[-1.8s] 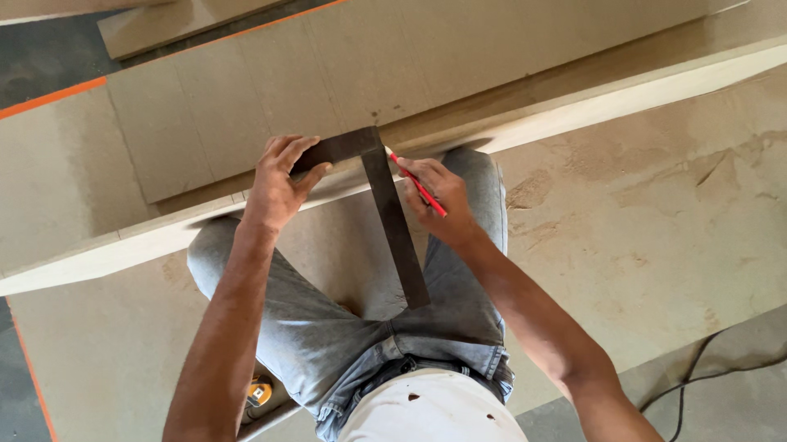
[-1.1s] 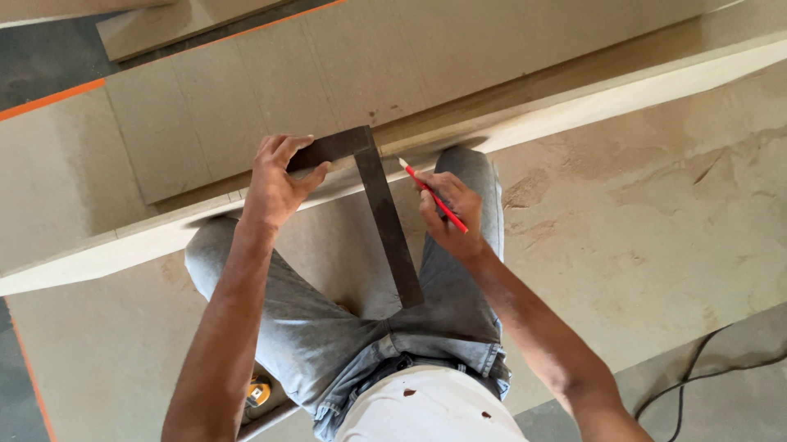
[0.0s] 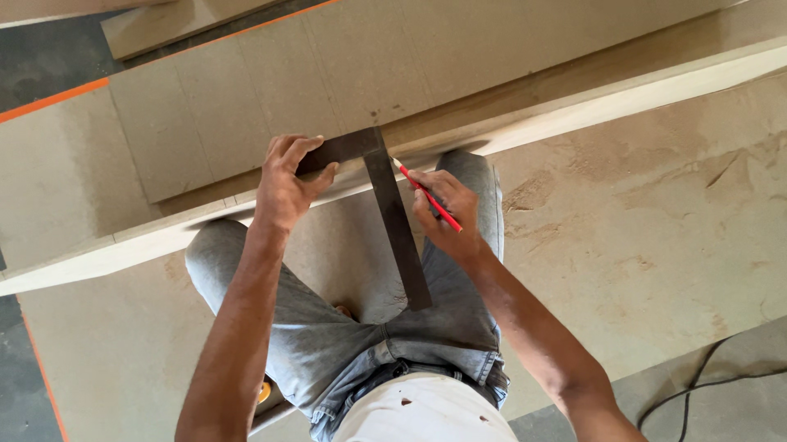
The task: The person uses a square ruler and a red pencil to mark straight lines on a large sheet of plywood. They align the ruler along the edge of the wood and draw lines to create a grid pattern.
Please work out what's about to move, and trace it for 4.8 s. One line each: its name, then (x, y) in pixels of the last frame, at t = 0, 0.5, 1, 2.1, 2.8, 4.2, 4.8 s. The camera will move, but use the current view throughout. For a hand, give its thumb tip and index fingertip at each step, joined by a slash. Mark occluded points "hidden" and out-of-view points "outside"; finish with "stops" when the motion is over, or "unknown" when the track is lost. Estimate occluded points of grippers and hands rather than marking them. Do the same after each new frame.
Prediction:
black metal try square: (387, 199) (389, 198) (388, 199) (388, 198) (388, 200) (466, 163) (417, 175)
red pencil: (428, 195) (428, 192) (426, 191) (421, 180) (421, 186) (493, 221) (455, 223)
long pale plywood board: (492, 136) (492, 136) (492, 136) (492, 136) (492, 136) (479, 145) (388, 177)
left hand: (336, 169)/(322, 140) (335, 168)/(320, 141) (336, 169)/(319, 144) (337, 169)/(318, 144) (337, 171)/(317, 144) (346, 187)/(318, 184) (199, 242)/(177, 235)
right hand: (419, 190)/(414, 171) (421, 188)/(415, 170) (418, 186)/(410, 168) (411, 174)/(402, 158) (413, 180)/(407, 162) (471, 192)/(457, 202) (430, 203)/(420, 207)

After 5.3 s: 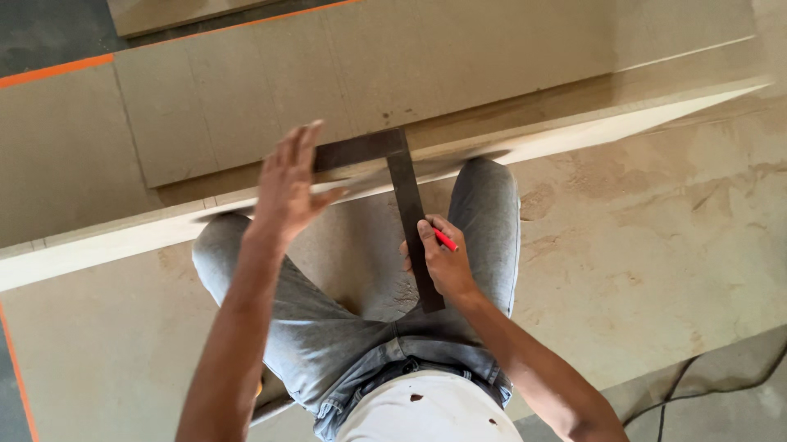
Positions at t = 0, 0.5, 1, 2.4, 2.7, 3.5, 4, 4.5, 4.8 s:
black metal try square: (408, 199) (396, 200) (396, 200) (397, 211) (397, 211) (399, 211) (397, 208) (395, 204) (392, 204)
red pencil: (444, 238) (440, 212) (437, 199) (442, 200) (432, 202) (435, 198) (430, 194) (448, 208) (456, 206)
left hand: (347, 193)/(315, 121) (352, 168)/(339, 135) (347, 166)/(338, 134) (348, 176)/(333, 149) (347, 176)/(333, 149) (351, 175)/(336, 146) (347, 169)/(332, 143) stops
right hand: (421, 220)/(410, 227) (437, 208)/(427, 179) (432, 198)/(427, 174) (432, 196)/(425, 179) (424, 198)/(418, 179) (425, 190)/(421, 174) (422, 186)/(419, 171) (438, 204)/(434, 188) (448, 198)/(446, 178)

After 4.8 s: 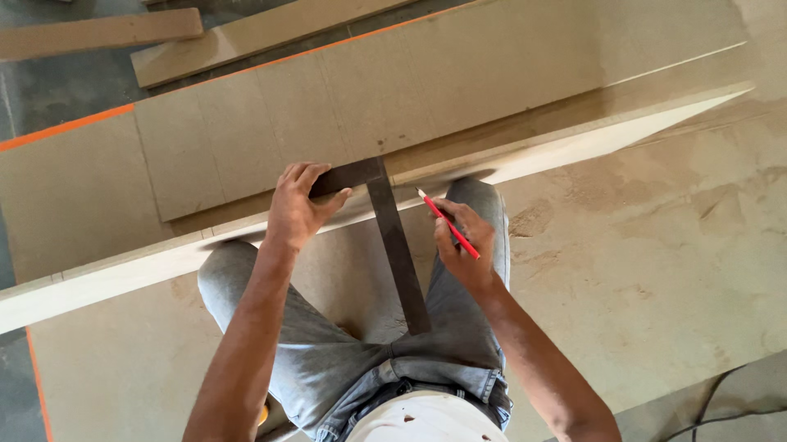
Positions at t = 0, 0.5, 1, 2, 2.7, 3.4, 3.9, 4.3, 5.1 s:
black metal try square: (390, 226) (399, 221) (399, 223) (398, 220) (398, 220) (392, 218) (465, 188) (441, 177) (392, 212)
red pencil: (449, 225) (437, 217) (435, 221) (439, 211) (433, 210) (435, 254) (489, 247) (471, 243) (428, 247)
long pale plywood board: (365, 204) (365, 204) (365, 204) (365, 204) (365, 204) (365, 204) (372, 198) (292, 215) (230, 234)
left hand: (348, 193)/(328, 167) (349, 193)/(339, 163) (349, 193)/(336, 166) (348, 189)/(336, 163) (347, 189)/(336, 163) (341, 173)/(324, 166) (355, 207)/(334, 200) (269, 226)/(248, 214) (261, 233)/(213, 178)
right hand: (441, 217)/(438, 198) (425, 208)/(428, 191) (424, 214)/(420, 193) (427, 203)/(421, 186) (421, 202)/(416, 185) (411, 234)/(400, 238) (465, 219)/(456, 235) (445, 214)/(437, 231) (400, 232)/(396, 247)

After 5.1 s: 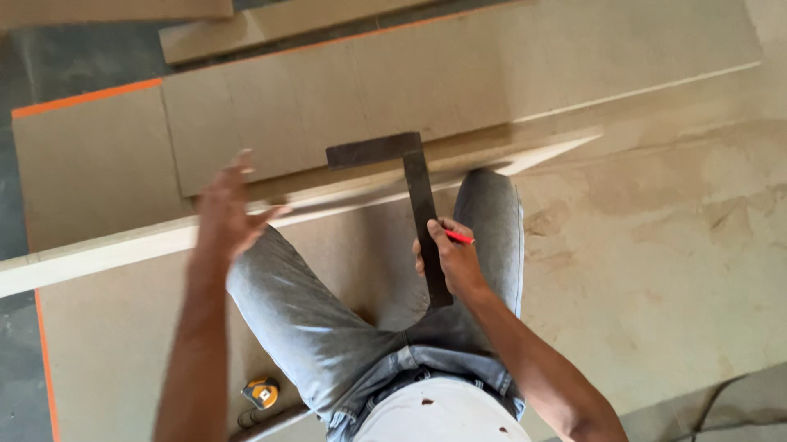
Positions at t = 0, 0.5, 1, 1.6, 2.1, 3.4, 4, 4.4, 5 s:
black metal try square: (422, 199) (419, 202) (419, 198) (419, 197) (411, 210) (405, 211) stops
red pencil: (456, 236) (454, 238) (456, 235) (455, 235) (449, 248) (446, 200) (441, 194) (453, 192) (437, 196)
left hand: (289, 212)/(244, 154) (349, 183)/(323, 192) (337, 188)/(333, 188) (331, 180)/(324, 180) (368, 177)/(353, 150) (358, 178)/(346, 151) stops
right hand: (429, 219)/(423, 234) (427, 222)/(421, 237) (428, 219)/(422, 234) (427, 218)/(421, 234) (422, 230)/(416, 248) (432, 191)/(430, 179) (428, 188)/(423, 172) (437, 187)/(430, 178) (427, 191)/(420, 170)

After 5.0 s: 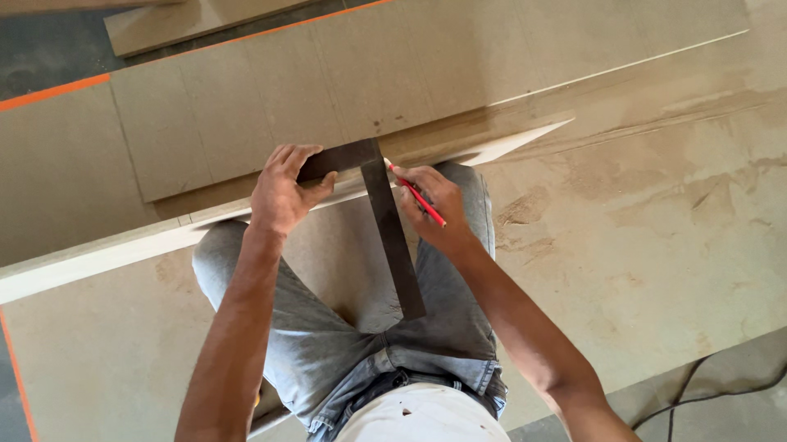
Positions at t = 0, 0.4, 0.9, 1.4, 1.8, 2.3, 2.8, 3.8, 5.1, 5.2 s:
red pencil: (417, 195) (421, 195) (446, 201) (442, 200) (438, 196) (435, 198) (430, 194) (432, 201) (426, 214) (433, 221)
right hand: (406, 190)/(397, 168) (410, 190)/(402, 173) (436, 192)/(431, 174) (433, 194)/(427, 177) (428, 189)/(421, 172) (425, 193)/(417, 176) (419, 191)/(410, 172) (420, 195)/(411, 182) (415, 202)/(410, 187) (419, 211)/(411, 197)

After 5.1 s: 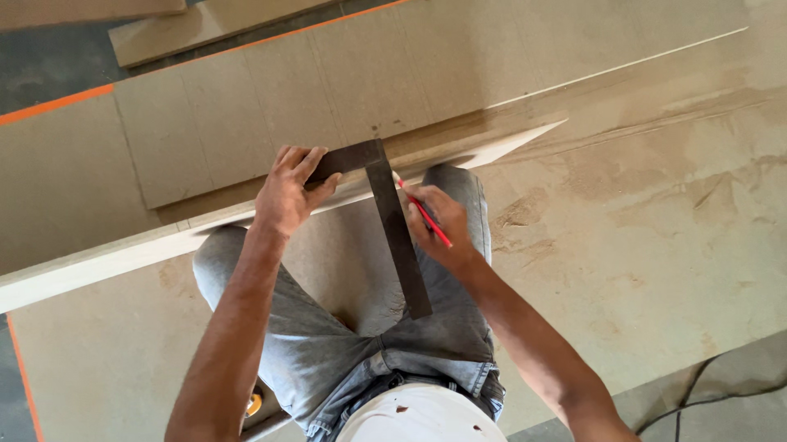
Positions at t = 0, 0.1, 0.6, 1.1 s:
black metal try square: (390, 207) (389, 207) (376, 210) (448, 91)
red pencil: (424, 214) (431, 220) (411, 251) (503, 141)
left hand: (338, 179)/(323, 150) (339, 179)/(324, 149) (316, 138)/(303, 162) (309, 132)/(286, 119)
right hand: (413, 202)/(408, 187) (417, 211)/(409, 197) (386, 236)/(380, 252) (468, 140)/(474, 143)

